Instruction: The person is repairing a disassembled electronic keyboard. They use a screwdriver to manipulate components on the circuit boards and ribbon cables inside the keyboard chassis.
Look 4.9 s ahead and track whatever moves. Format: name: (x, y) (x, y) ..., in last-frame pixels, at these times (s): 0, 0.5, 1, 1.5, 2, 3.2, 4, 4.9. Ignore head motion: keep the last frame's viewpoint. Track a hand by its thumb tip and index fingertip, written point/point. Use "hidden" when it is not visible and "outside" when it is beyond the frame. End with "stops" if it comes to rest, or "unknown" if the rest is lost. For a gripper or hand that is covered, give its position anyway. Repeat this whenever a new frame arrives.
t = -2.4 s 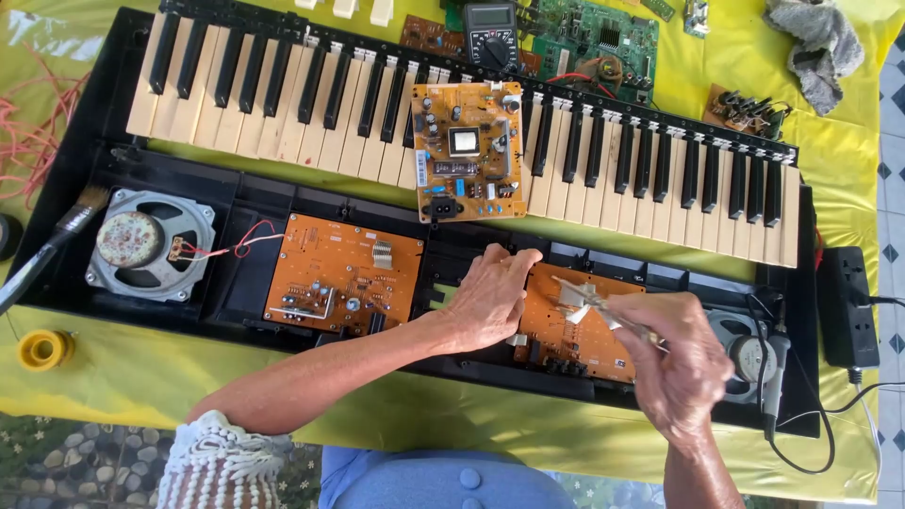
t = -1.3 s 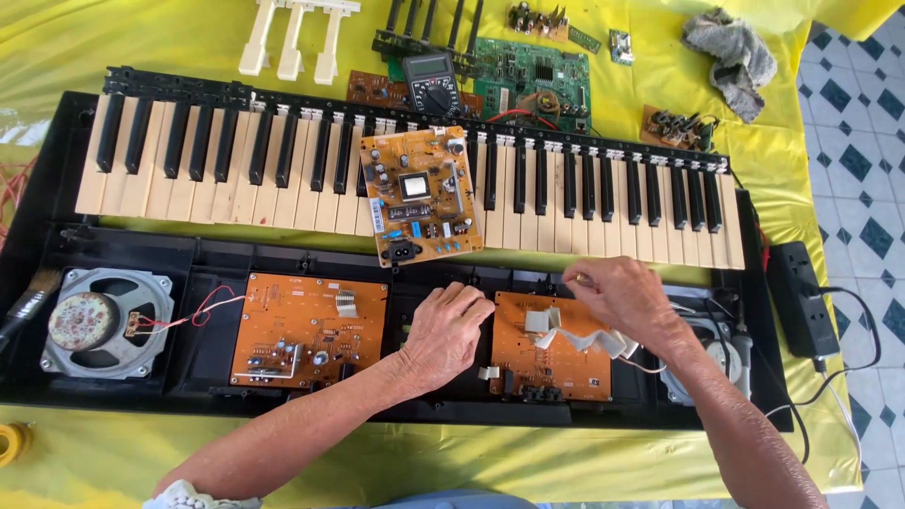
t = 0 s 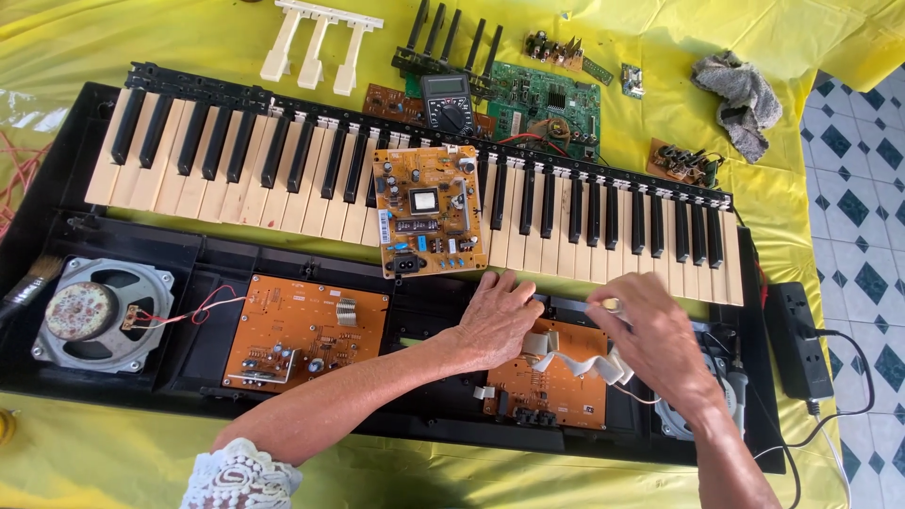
small metal screwdriver: (591, 308) (579, 317) (578, 332) (590, 335) (558, 288) (523, 291) hidden hidden
left hand: (520, 325)/(529, 315) (516, 322)/(523, 309) (530, 325)/(522, 313) (539, 306)/(529, 308) (533, 276)/(538, 283) (504, 278)/(509, 287) (478, 346)/(488, 331) (477, 355)/(489, 332)
right hand: (594, 308)/(587, 298) (578, 320)/(578, 308) (567, 336)/(573, 320) (595, 335)/(597, 325) (546, 282)/(544, 272) (508, 291)/(505, 286) (511, 306)/(507, 308) (510, 309)/(510, 311)

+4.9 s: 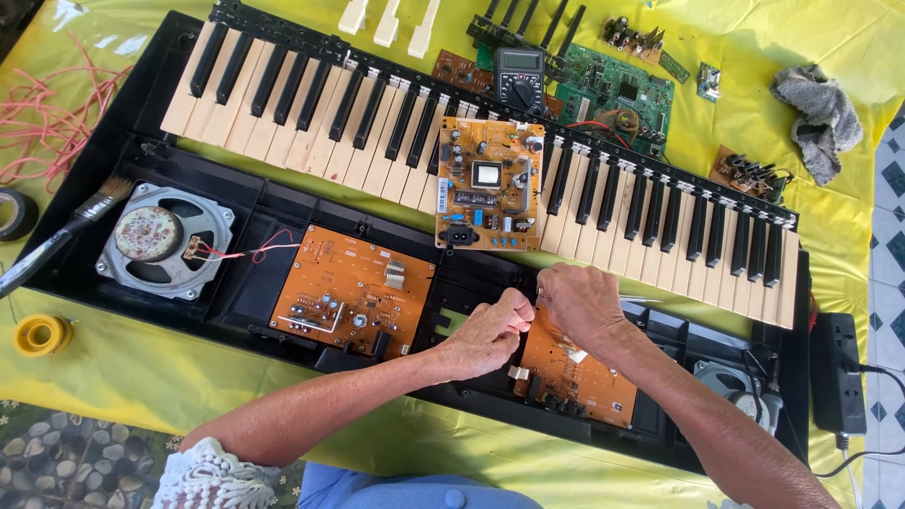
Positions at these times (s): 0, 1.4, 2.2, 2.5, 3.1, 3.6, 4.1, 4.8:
left hand: (517, 336)/(530, 316) (528, 330)/(537, 315) (527, 330)/(533, 317) (526, 332)/(534, 317) (524, 328)/(536, 305) (523, 339)/(540, 305) (526, 340)/(544, 309) (525, 371)/(537, 311)

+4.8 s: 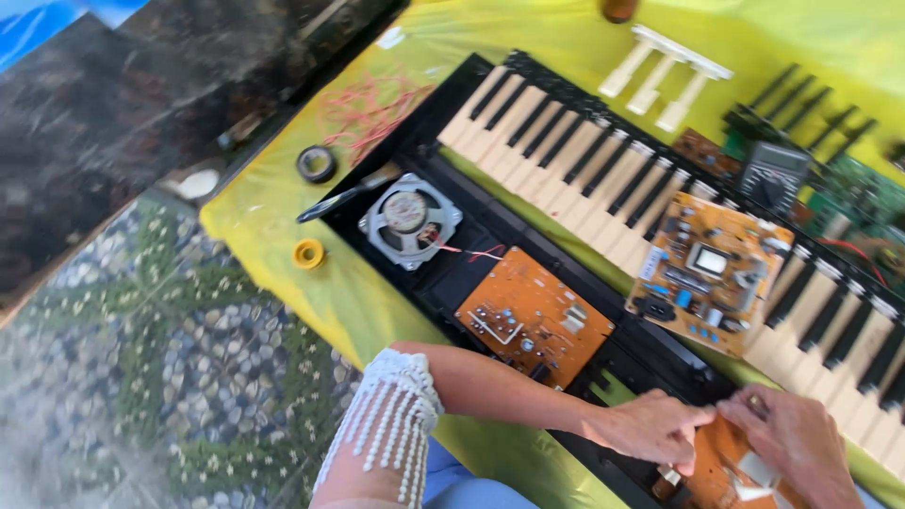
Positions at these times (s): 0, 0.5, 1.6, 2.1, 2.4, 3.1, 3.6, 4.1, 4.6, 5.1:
left hand: (684, 466)/(711, 411) (703, 448)/(723, 419) (706, 438)/(719, 410) (704, 437)/(721, 412) (700, 433)/(718, 411) (698, 440)/(715, 409) (697, 438)/(720, 407) stops
right hand: (721, 403)/(733, 415) (726, 405)/(740, 419) (719, 396)/(721, 396) (722, 394)/(729, 397) (721, 396)/(723, 394) (721, 394)/(728, 395) (759, 402)/(751, 402) (794, 439)/(804, 430) (791, 429)/(796, 421) (806, 414)/(811, 412)

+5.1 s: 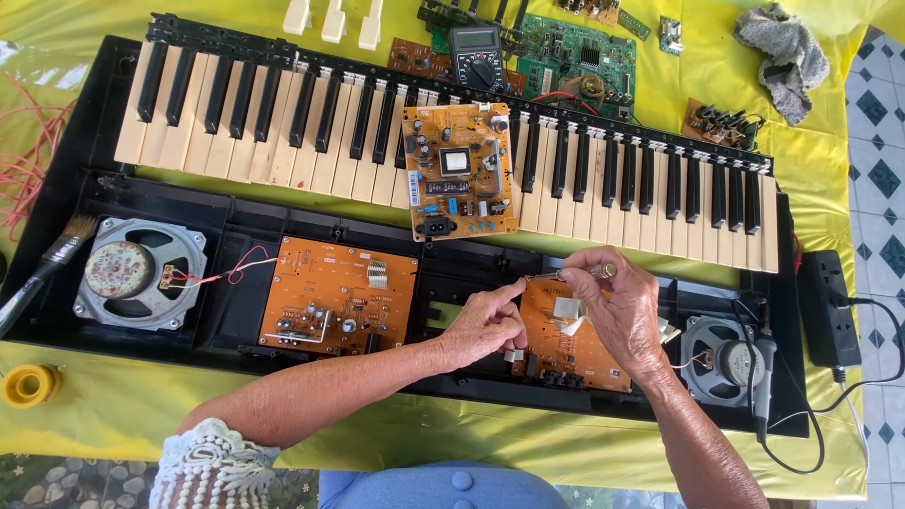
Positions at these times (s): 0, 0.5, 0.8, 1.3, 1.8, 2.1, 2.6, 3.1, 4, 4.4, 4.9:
small metal screwdriver: (564, 276) (558, 274) (557, 266) (546, 271) (545, 270) (551, 262) (546, 269) (550, 281) (549, 271) (551, 252) (556, 254)
left hand: (517, 325)/(527, 288) (517, 325)/(528, 288) (517, 324)/(527, 288) (517, 323)/(530, 288) (516, 325)/(528, 287) (516, 324)/(530, 289) (517, 324)/(531, 291) (514, 316)/(526, 286) (510, 308)/(526, 286) (565, 274)/(546, 274) (560, 276)/(546, 269)
right hand: (567, 268)/(570, 263) (562, 278)/(562, 271) (549, 266)/(555, 256) (545, 271)/(528, 260) (548, 265)/(534, 229) (553, 259)/(536, 238) (545, 262)/(527, 249) (541, 280)/(547, 264) (553, 264)/(549, 257) (549, 248)/(557, 237) (550, 253)/(566, 243)

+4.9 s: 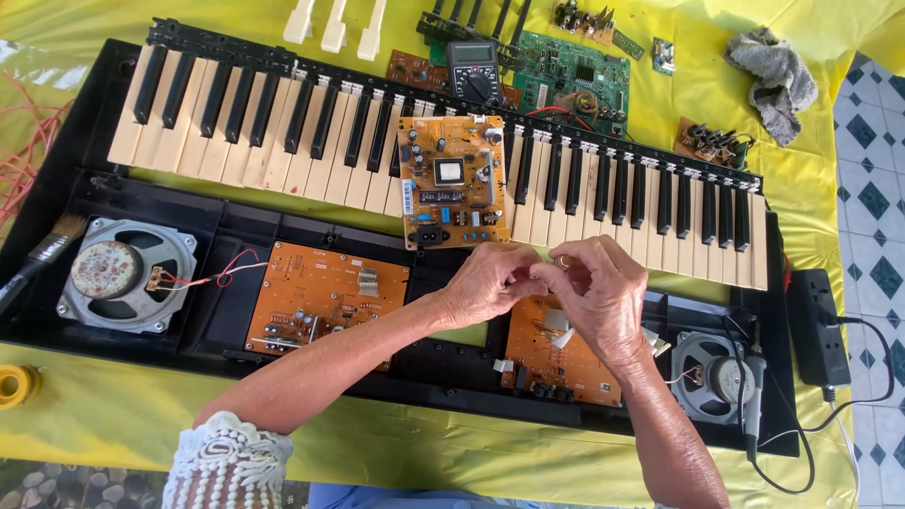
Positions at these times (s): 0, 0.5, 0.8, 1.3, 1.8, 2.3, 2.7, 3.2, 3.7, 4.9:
small metal screwdriver: (544, 264) (545, 266) (545, 271) (546, 273) hidden hidden hidden (529, 284) (541, 286) (624, 293)
left hand: (550, 287)/(535, 279) (546, 286)/(531, 282) (543, 289)/(539, 290) (548, 293)/(540, 289) (540, 290)/(561, 279) (542, 285)/(562, 265) (543, 286)/(555, 268) (511, 292)/(534, 278) (530, 296)/(519, 298) (494, 298)/(516, 296)
right hand: (539, 263)/(555, 254) (532, 271)/(548, 256) (541, 277)/(545, 264) (540, 276)/(544, 263) (543, 286)/(537, 269) (553, 290)/(540, 274) (550, 280)/(547, 272) (528, 287)/(539, 278) (536, 296)/(526, 273) (651, 292)/(664, 287)

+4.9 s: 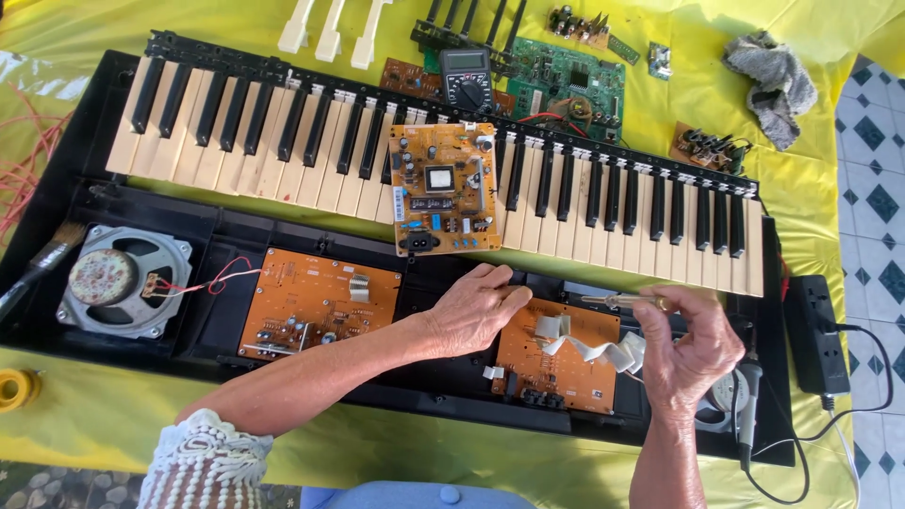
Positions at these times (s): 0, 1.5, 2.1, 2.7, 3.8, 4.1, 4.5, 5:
white folded ribbon cable: (588, 349) (588, 395) stops
left hand: (490, 303)/(511, 301) (540, 375)/(566, 366) (541, 368)/(561, 365) (537, 363)/(558, 370) (537, 360)/(559, 368) (536, 362)/(560, 370) (544, 365)/(559, 368) (536, 367)/(561, 368)
right hand: (643, 299)/(657, 294) (615, 301)/(620, 303) (594, 305)/(592, 307) (584, 300)/(578, 309) (576, 301)/(582, 307) (588, 301)/(585, 311) (579, 302)/(586, 308) (631, 318)/(629, 316)

